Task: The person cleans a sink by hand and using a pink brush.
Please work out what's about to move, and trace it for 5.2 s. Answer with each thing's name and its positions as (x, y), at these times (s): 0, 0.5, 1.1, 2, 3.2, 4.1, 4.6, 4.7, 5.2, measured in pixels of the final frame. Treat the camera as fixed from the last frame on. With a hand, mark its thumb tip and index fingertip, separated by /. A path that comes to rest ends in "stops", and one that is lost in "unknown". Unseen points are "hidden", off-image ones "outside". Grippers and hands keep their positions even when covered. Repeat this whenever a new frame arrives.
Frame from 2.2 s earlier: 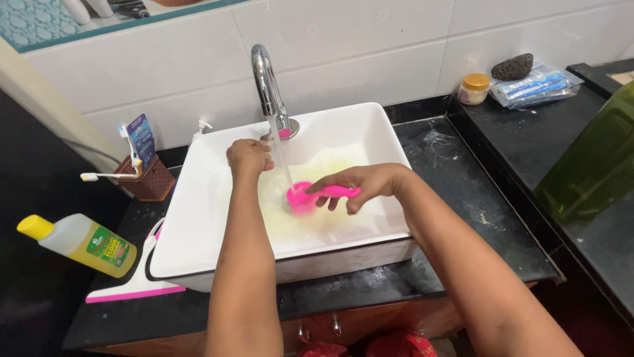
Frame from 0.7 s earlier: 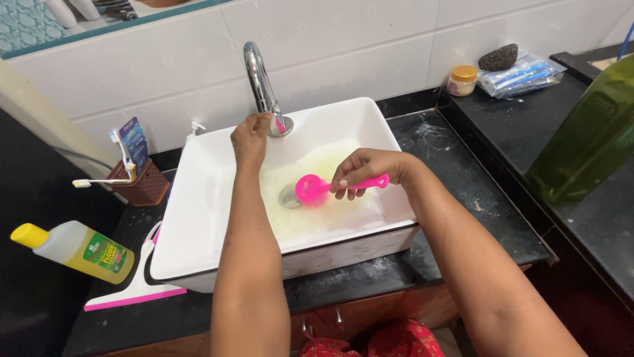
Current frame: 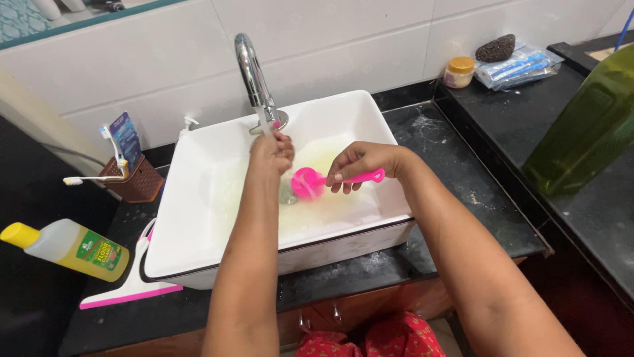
pink scrub brush: (321, 181) (321, 181) (312, 175) (334, 121) (353, 126) (356, 119) (404, 181) (398, 164) (369, 131)
left hand: (276, 131)/(280, 127) (240, 106)/(251, 111) (239, 113)/(245, 102) (243, 130)/(243, 130) (255, 132)/(250, 135) (259, 132)/(251, 135) stops
right hand: (337, 180)/(330, 184) (337, 182)/(333, 184) (342, 188)/(326, 180) (370, 107)/(343, 111) (384, 118)/(362, 117) (382, 110)/(366, 111) (468, 173)/(423, 166) (449, 152)/(420, 149) (402, 126)/(382, 125)

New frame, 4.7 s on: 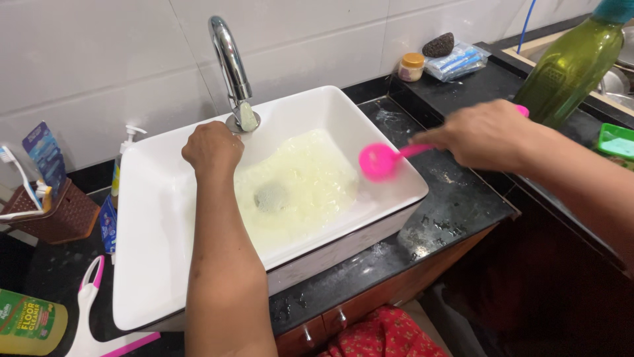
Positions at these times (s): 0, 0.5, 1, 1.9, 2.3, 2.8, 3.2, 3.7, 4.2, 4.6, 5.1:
pink scrub brush: (399, 155) (353, 127) (344, 176) (205, 147) (220, 126) (223, 140) (157, 145) (234, 186) (324, 122) (283, 111) (286, 130)
left hand: (234, 138)/(225, 144) (233, 140)/(223, 142) (225, 139)/(218, 141) (122, 129)/(125, 128) (128, 129)/(134, 130) (131, 131)/(136, 130) (89, 126)/(94, 121) (102, 127)/(110, 125) (117, 129)/(122, 128) stops
right hand: (453, 137)/(418, 138) (388, 119)/(365, 120) (384, 160)/(351, 165) (235, 151)/(221, 141) (241, 134)/(240, 125) (248, 151)/(239, 136) (184, 154)/(172, 144) (265, 189)/(247, 180) (358, 125)/(341, 117) (316, 117)/(299, 107) (323, 155)/(299, 127)

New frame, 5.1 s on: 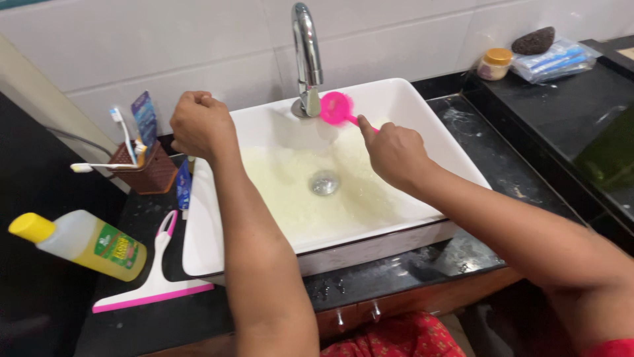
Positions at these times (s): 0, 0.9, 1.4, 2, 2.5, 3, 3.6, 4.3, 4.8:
pink scrub brush: (350, 117) (290, 113) (331, 126) (297, 159) (227, 193) (263, 249) (252, 222) (263, 205) (253, 198)
left hand: (205, 103)/(208, 101) (204, 101)/(209, 102) (198, 104)/(202, 103) (189, 124)/(191, 123) (162, 216)/(168, 208) (144, 213)/(155, 205) (170, 140)/(173, 142) (193, 150)/(186, 155) (192, 159)/(187, 159)
right hand: (382, 146)/(363, 116) (322, 129)/(299, 105) (384, 122)/(345, 118) (328, 161)/(306, 151) (243, 199)/(236, 199) (307, 231)/(285, 228) (277, 219)/(267, 215) (294, 206)/(283, 206) (272, 197)/(258, 192)

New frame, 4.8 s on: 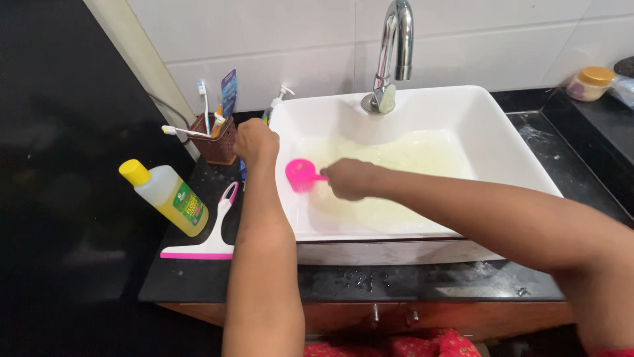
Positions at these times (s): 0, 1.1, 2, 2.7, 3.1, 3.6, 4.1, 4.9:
pink scrub brush: (315, 178) (301, 137) (487, 211) (342, 211) (461, 201) (345, 162) (389, 155) (434, 186)
left hand: (265, 133)/(261, 133) (252, 127)/(248, 127) (257, 128)/(250, 130) (256, 130)/(250, 130) (269, 130)/(265, 131) (284, 134)/(285, 133) stops
right hand: (333, 180)/(319, 174) (311, 144)/(306, 139) (544, 189)/(518, 184) (379, 202)/(357, 200) (505, 191)/(469, 187) (371, 165)/(351, 156) (428, 155)/(403, 149) (478, 182)/(446, 179)

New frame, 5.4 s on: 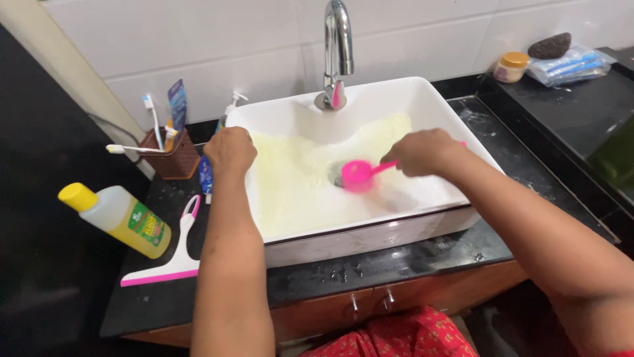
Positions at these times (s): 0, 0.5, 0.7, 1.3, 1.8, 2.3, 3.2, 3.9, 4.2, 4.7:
pink scrub brush: (374, 171) (372, 155) (368, 159) (354, 183) (348, 152) (395, 178) (318, 150) (252, 134) (255, 133) (267, 136)
left hand: (242, 141)/(246, 141) (244, 143)/(250, 142) (246, 141)/(249, 140) (244, 141)/(248, 141) (245, 142)/(249, 142) (244, 142)/(249, 143) (317, 145)/(310, 161) (243, 147)/(239, 146) (250, 147)/(244, 145) (258, 146)/(256, 145)
right hand: (403, 167)/(379, 164) (393, 150)/(384, 155) (391, 152)/(381, 156) (386, 173)/(362, 173) (369, 151)/(359, 153) (437, 169)/(402, 169) (331, 150)/(328, 133) (358, 117)/(356, 115) (353, 110)/(364, 110) (359, 100)/(364, 100)

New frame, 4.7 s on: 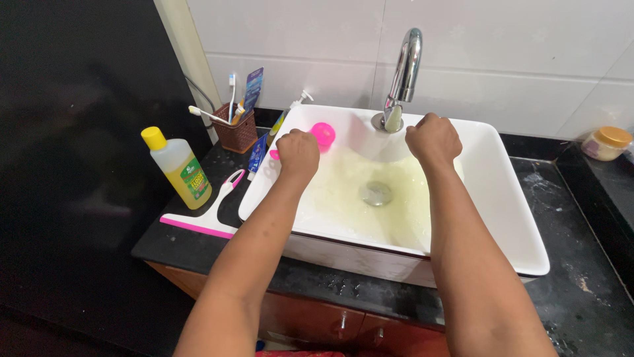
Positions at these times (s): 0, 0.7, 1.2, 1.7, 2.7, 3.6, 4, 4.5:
pink scrub brush: (317, 138) (331, 151) (331, 137) (331, 144) (307, 157) (343, 218) (379, 228) (362, 184)
left hand: (306, 144)/(305, 143) (313, 152)/(313, 155) (314, 145)/(314, 140) (313, 151)/(313, 150) (291, 155)/(290, 157) (315, 207)/(329, 202) (351, 220)/(369, 220) (346, 184)/(347, 185)
right hand: (414, 131)/(419, 133) (427, 139)/(425, 136) (420, 137)/(418, 130) (421, 135)/(419, 132) (412, 134)/(427, 139) stops

